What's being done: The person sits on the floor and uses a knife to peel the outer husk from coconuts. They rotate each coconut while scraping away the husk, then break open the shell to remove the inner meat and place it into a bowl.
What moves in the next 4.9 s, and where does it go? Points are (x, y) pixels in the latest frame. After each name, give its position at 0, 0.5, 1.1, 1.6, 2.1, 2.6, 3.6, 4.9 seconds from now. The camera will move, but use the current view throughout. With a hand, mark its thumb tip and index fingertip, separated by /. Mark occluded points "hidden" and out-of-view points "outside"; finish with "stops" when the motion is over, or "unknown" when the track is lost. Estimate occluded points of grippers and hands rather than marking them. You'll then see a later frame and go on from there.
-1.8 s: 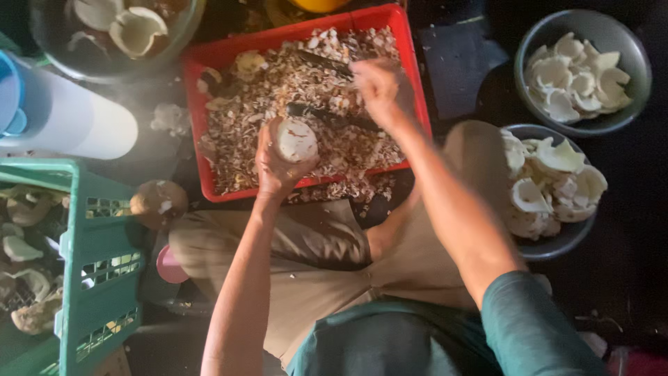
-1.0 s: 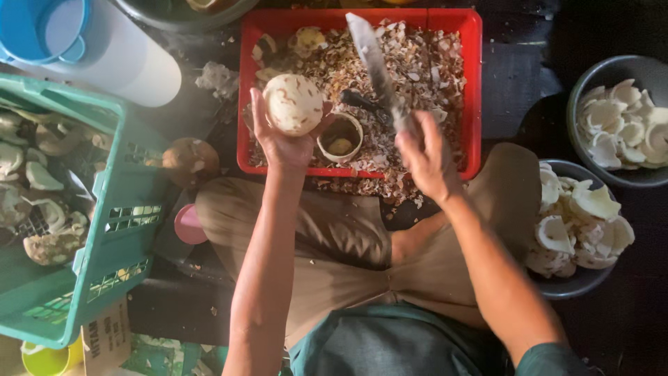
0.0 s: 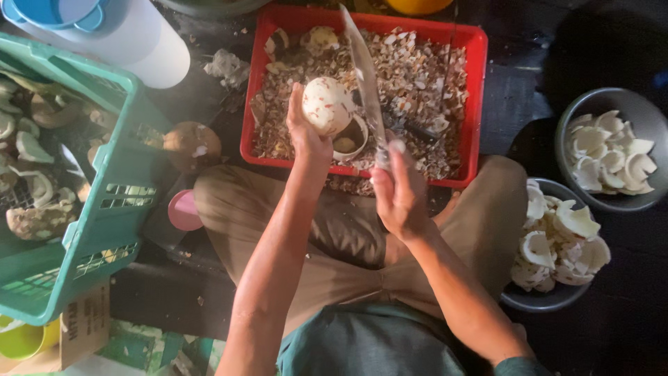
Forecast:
peeled white coconut: (327, 106) (336, 118) (77, 30) (63, 24) hidden hidden (353, 136) (352, 172)
large steel knife: (371, 96) (345, 124) hidden hidden (211, 60) (317, 147) (372, 99) hidden
left hand: (291, 95)/(301, 81) (307, 84)/(340, 88) outside (21, 15)/(50, 20) (32, 14)/(54, 19) outside (349, 164)/(331, 110) (409, 125)/(412, 71)
right hand: (370, 165)/(376, 132) (375, 170)/(376, 143) (124, 43)/(102, 8) (74, 10)/outside (265, 113)/(260, 101) (348, 189)/(343, 176) (370, 154)/(385, 123) (367, 190)/(375, 171)

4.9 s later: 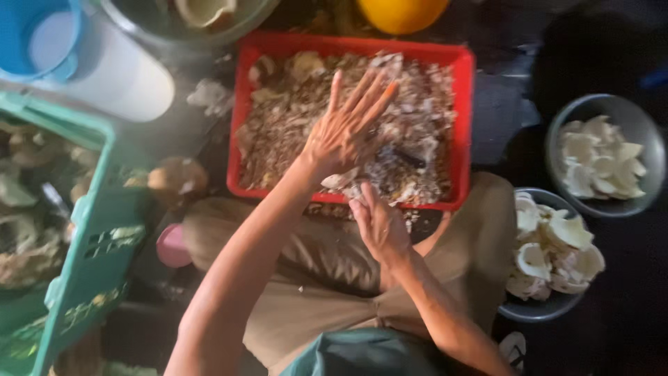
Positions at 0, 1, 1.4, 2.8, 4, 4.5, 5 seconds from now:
peeled white coconut: (340, 180) (335, 145) (327, 149) (343, 163) outside hidden hidden
large steel knife: hidden (339, 149) (375, 104) stops
left hand: (401, 132)/(404, 73) (338, 154)/(308, 128) (324, 151)/(301, 128) (335, 162)/(335, 133) outside (211, 8)/(208, 3) outside
right hand: (356, 199)/(365, 177) (363, 184)/(352, 183) (382, 140)/(401, 105) (341, 153)/(353, 117) outside outside outside

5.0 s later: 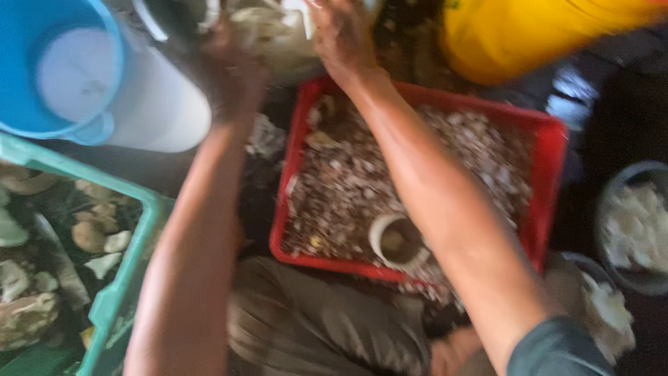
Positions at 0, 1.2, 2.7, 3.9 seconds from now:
bunch of white coconut meat pieces: (273, 29) (618, 322) (573, 365) hidden
left hand: (233, 36)/(229, 14) (541, 229)/(534, 196) (334, 220)/(331, 210) (320, 151)/(310, 144)
right hand: (324, 15)/outside (615, 329)/(616, 317) (587, 368)/(601, 360) (304, 41)/(310, 16)

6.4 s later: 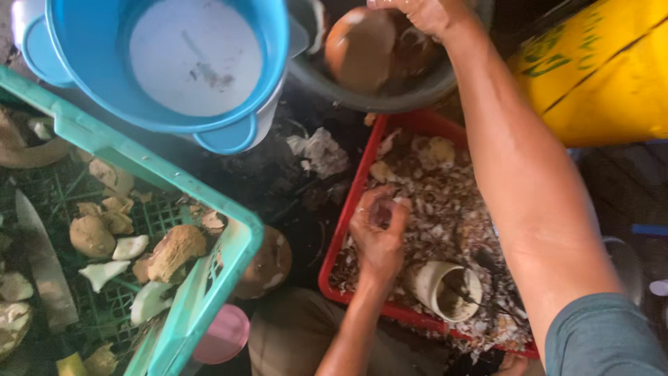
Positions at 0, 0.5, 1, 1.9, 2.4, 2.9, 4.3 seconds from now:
large steel knife: (496, 250) (496, 250) (496, 250) (496, 250) (474, 256) (506, 245) (455, 271)
brown-skinned coconut: hidden hidden hidden (444, 300) (427, 277) (427, 267) (441, 258)
left hand: (404, 202)/(396, 192) (402, 200)/(392, 187) (395, 199)/(381, 183) (458, 321)/(439, 270) (437, 297)/(421, 245) (439, 294)/(418, 239) (457, 288)/(438, 243)

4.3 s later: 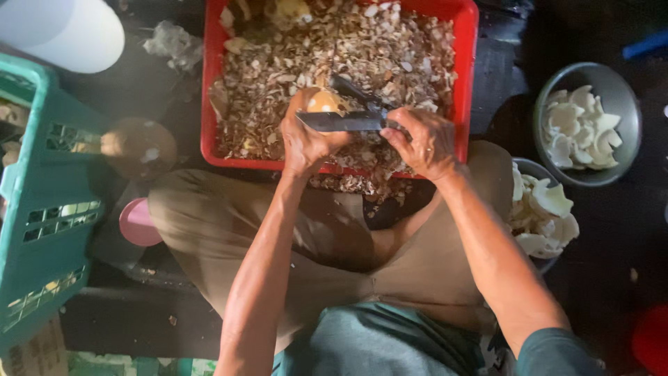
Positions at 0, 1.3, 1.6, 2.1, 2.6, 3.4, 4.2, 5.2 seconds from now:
large steel knife: (353, 122) (349, 142) (340, 147) (412, 81) (345, 137) (368, 123) (353, 132) (393, 77)
brown-skinned coconut: (325, 108) (329, 125) (330, 128) (325, 128) (326, 126) (332, 126) (339, 119) (325, 133)
left hand: (349, 133)/(321, 96) (352, 144)/(312, 95) (348, 138)/(320, 99) (351, 147)/(311, 98) (349, 147)/(311, 104) (360, 151)/(311, 96) (360, 149)/(320, 97) (353, 158)/(313, 95)
right hand: (381, 132)/(392, 123) (381, 154)/(391, 148) (371, 159)/(383, 149) (439, 110)/(447, 118) (375, 150)/(384, 144) (393, 145)/(402, 144) (393, 132)/(406, 125) (433, 104)/(437, 114)

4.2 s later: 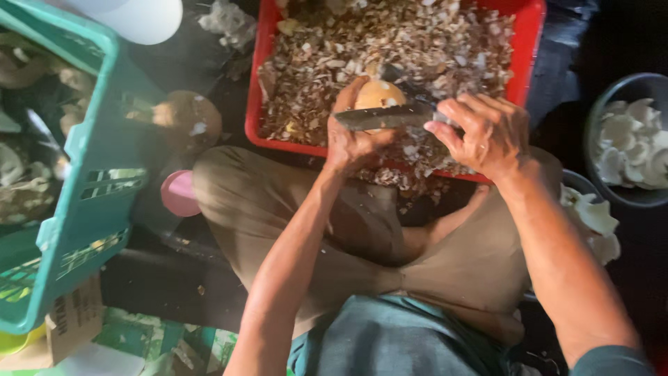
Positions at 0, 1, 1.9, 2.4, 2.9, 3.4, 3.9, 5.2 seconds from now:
large steel knife: (395, 116) (441, 62) (432, 106) (424, 108) (370, 116) (370, 86) (364, 75) (379, 103)
brown-skinned coconut: (379, 102) (363, 116) (370, 116) (369, 117) (368, 108) (369, 99) (362, 95) (360, 96)
left hand: (397, 135)/(361, 79) (389, 144)/(355, 76) (382, 150)/(357, 83) (388, 149)/(355, 86) (394, 133)/(366, 91) (393, 115)/(365, 85) (389, 107)/(359, 73) (385, 114)/(358, 78)
right hand: (435, 119)/(449, 113) (481, 93)/(483, 105) (440, 127)/(433, 138) (435, 129)/(431, 139) (402, 136)/(412, 134) (399, 114)/(412, 122) (401, 101)/(412, 109) (407, 122)/(422, 125)

